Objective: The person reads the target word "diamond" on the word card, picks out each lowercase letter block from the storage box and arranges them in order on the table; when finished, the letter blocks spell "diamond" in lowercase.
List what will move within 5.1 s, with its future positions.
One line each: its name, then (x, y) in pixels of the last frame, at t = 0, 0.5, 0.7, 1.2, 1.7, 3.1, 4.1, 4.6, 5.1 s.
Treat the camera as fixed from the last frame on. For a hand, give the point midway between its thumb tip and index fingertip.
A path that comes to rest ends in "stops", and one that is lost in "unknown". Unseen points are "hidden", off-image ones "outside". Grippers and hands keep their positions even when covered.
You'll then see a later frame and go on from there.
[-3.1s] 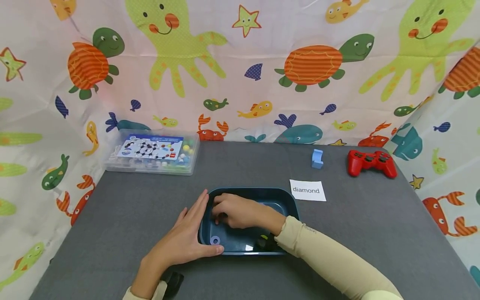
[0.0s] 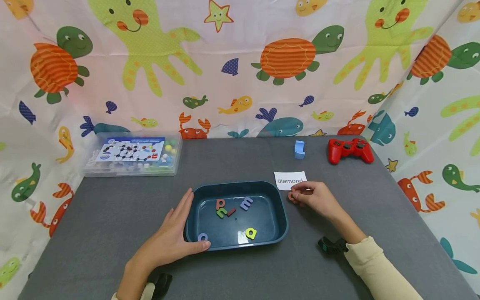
right hand: (293, 192) (292, 193) (294, 189) (279, 167) (254, 164) (227, 206) (230, 216) (229, 213) (223, 209)

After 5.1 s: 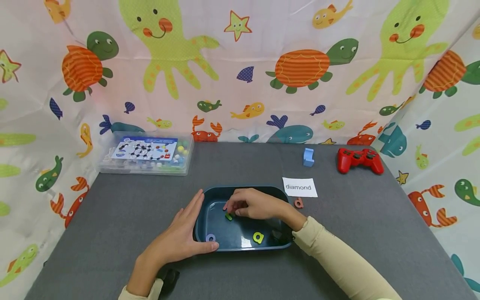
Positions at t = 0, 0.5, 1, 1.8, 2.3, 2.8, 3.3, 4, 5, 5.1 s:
red letter i block: (233, 212) (240, 202) (254, 198) (282, 194) (295, 196) (306, 202) stops
right hand: (233, 211) (239, 201) (252, 198) (280, 193) (293, 194) (304, 201) (307, 203) (306, 202) (312, 183) (312, 178)

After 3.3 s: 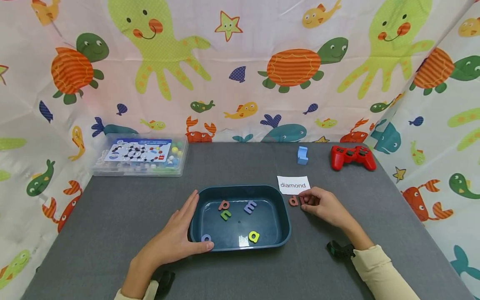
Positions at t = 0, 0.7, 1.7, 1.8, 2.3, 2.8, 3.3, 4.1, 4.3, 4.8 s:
right hand: (302, 201) (300, 200) (305, 180) (305, 176) (290, 162) (264, 160) (240, 175) (236, 224) (238, 227) (241, 234)

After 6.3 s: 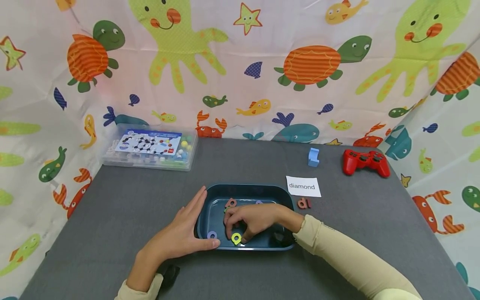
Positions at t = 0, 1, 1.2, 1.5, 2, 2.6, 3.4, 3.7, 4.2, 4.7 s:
yellow letter a block: (236, 238) (237, 223) (238, 216) (244, 205) (263, 193) (281, 189) (301, 192) (309, 194) (318, 199) (317, 202)
right hand: (237, 240) (236, 222) (236, 215) (242, 205) (260, 191) (281, 188) (302, 192) (310, 194) (320, 199) (319, 202)

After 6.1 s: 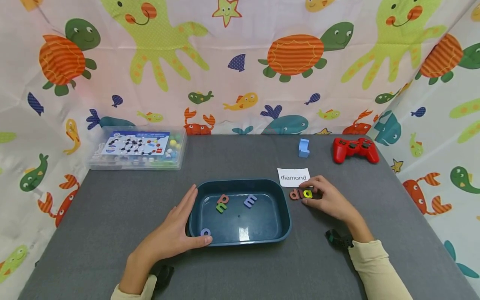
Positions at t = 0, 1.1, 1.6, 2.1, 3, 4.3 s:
right hand: (301, 193) (308, 194) (309, 194) (309, 195) (318, 179) (278, 146)

